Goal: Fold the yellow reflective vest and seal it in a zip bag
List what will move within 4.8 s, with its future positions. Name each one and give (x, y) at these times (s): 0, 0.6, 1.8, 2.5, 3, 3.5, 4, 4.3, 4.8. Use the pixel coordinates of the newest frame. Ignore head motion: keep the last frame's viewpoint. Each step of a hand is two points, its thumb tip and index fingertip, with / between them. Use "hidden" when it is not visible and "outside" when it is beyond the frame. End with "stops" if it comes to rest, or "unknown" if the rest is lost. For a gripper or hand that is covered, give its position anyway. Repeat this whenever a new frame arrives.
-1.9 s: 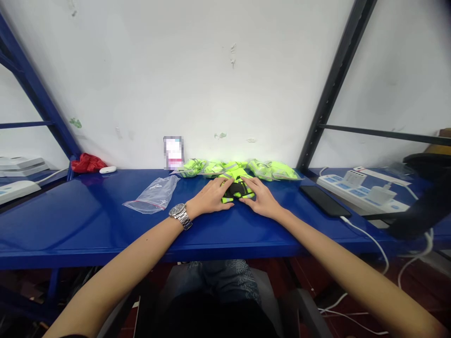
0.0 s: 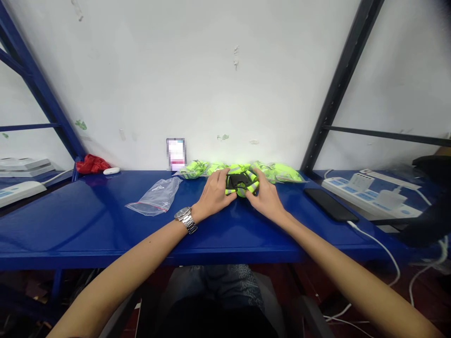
yellow reflective vest: (240, 181) (240, 182) (239, 179) (231, 176) (240, 179) (237, 183) stops
left hand: (234, 191)/(232, 170) (237, 187)/(229, 188) (231, 172)/(228, 172) (229, 179)/(226, 179) (228, 195)/(231, 194) (227, 201)/(228, 201) (236, 212)/(234, 206) (237, 211)/(236, 208) (236, 212)/(243, 199)
right hand: (248, 191)/(250, 170) (247, 182)/(248, 170) (247, 189)/(254, 173) (249, 170)/(237, 179) (244, 184)/(248, 184) (246, 200)/(239, 198) (242, 206)/(239, 205) (241, 209)/(239, 207) (240, 207)/(244, 210)

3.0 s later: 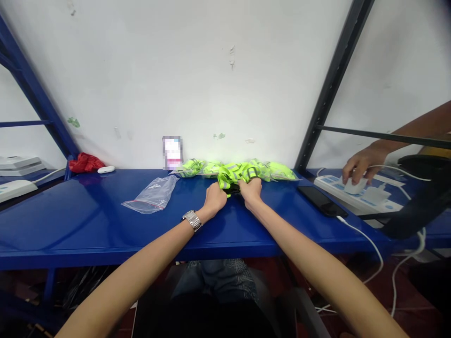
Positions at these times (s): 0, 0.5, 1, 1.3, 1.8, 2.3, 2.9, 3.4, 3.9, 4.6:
yellow reflective vest: (236, 177) (232, 181) (232, 183) (233, 183) (234, 184) (233, 181) (232, 184) stops
left hand: (224, 193)/(227, 192) (223, 199)/(224, 199) (232, 208)/(230, 204) (233, 208)/(232, 205) (231, 208)/(239, 197) (231, 201)/(236, 196) (222, 193)/(223, 199) (223, 192)/(223, 198) (227, 197)/(224, 199) (223, 189)/(222, 191)
right hand: (240, 182)/(244, 182) (242, 198)/(235, 195) (238, 203)/(234, 202) (237, 206)/(234, 204) (236, 204)/(240, 207) (240, 197)/(240, 202) (234, 194)/(231, 189) (229, 207)/(230, 196) (233, 196)/(236, 199) (231, 187)/(234, 186)

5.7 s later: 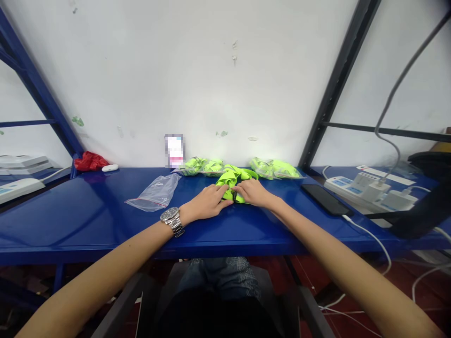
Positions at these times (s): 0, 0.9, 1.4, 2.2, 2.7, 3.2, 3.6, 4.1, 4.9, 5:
yellow reflective vest: (235, 183) (233, 188) (232, 187) (233, 183) (234, 185) (232, 190) (236, 189) (234, 193) stops
left hand: (232, 201)/(230, 193) (225, 187)/(224, 190) (224, 186)/(222, 186) (226, 201)/(224, 193) (227, 193)/(224, 191) (227, 181)/(224, 182) (227, 189)/(222, 189) (231, 186)/(220, 194) (231, 195)/(227, 190) (233, 202)/(229, 187)
right hand: (233, 187)/(239, 194) (233, 190)/(243, 195) (230, 188)/(238, 183) (231, 197)/(234, 192) (233, 201)/(236, 189) (234, 186)/(236, 181) (231, 206)/(236, 188) (235, 186)/(249, 195) (229, 197)/(235, 185) (229, 201)/(235, 183)

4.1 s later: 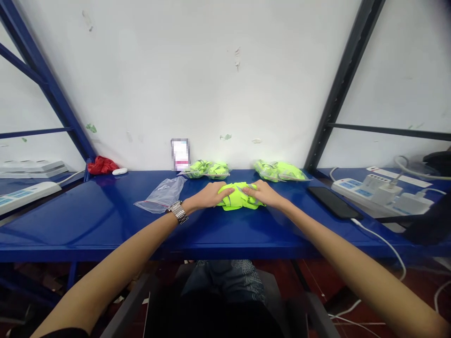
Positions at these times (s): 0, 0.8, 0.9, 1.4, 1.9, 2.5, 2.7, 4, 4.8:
yellow reflective vest: (238, 195) (238, 194) (237, 194) (241, 196) (240, 193) (242, 188) (242, 188) (247, 185) (243, 187)
left hand: (236, 189)/(224, 196) (235, 198)/(232, 193) (237, 204)/(234, 190) (239, 208)/(235, 189) (240, 204)/(236, 183) (243, 203)/(237, 176) (244, 201)/(237, 173) (234, 172)/(243, 167) (162, 199)/(167, 190)
right hand: (240, 188)/(253, 197) (234, 199)/(240, 188) (234, 204)/(240, 186) (244, 205)/(241, 181) (246, 179)/(243, 179) (252, 175)/(244, 174) (253, 174)/(242, 172) (247, 182)/(242, 174) (241, 191)/(239, 176)

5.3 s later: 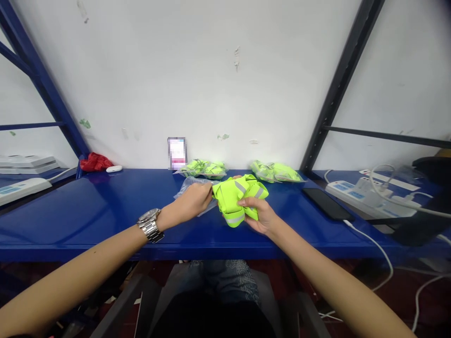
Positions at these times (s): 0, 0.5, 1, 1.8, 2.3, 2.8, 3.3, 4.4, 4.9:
yellow reflective vest: (239, 198) (238, 200) (234, 200) (237, 199) (236, 201) (244, 187) (240, 201) (244, 199) (240, 204)
clear plastic zip bag: (194, 194) (193, 183) (205, 197) (197, 208) (197, 208) (203, 205) (198, 208) (211, 201) (207, 202)
left hand: (213, 192)/(209, 200) (224, 189)/(222, 196) (221, 220)/(225, 178) (224, 231)/(231, 180) (231, 229)/(226, 173) (228, 215)/(218, 169) (230, 222)/(229, 175) (238, 215)/(249, 177) (233, 216)/(260, 191)
right hand: (241, 202)/(237, 180) (234, 203)/(233, 184) (234, 204)/(228, 189) (239, 202)/(231, 192) (231, 204)/(228, 191) (242, 188)/(246, 178) (237, 206)/(232, 192) (238, 209)/(233, 192) (240, 216)/(240, 211)

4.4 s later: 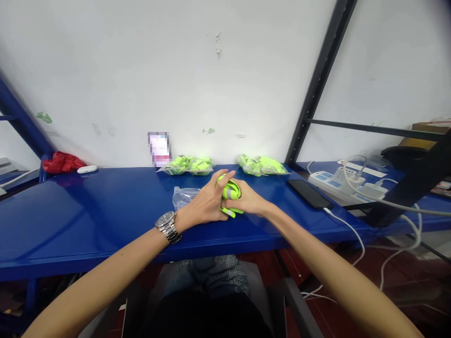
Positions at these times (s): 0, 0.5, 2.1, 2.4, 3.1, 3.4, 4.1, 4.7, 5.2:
yellow reflective vest: (230, 194) (226, 200) (211, 201) (206, 197) (196, 195) (195, 192) (201, 197) (195, 197) (201, 179)
clear plastic zip bag: (194, 199) (190, 201) (198, 199) (197, 195) (192, 192) (191, 191) (200, 195) (195, 195) (201, 180)
left hand: (224, 211)/(233, 172) (219, 213)/(245, 185) (221, 205)/(250, 198) (219, 203)/(245, 191) (215, 205)/(225, 182) (213, 200)/(219, 171) (223, 207)/(232, 181) (221, 205)/(237, 182) (229, 192)/(216, 152)
right hand: (223, 205)/(218, 188) (226, 212)/(226, 207) (220, 204)/(222, 204) (217, 196)/(218, 198) (216, 194)/(217, 199) (211, 192)/(210, 183) (220, 197)/(219, 180) (217, 197)/(218, 201) (217, 179)/(220, 176)

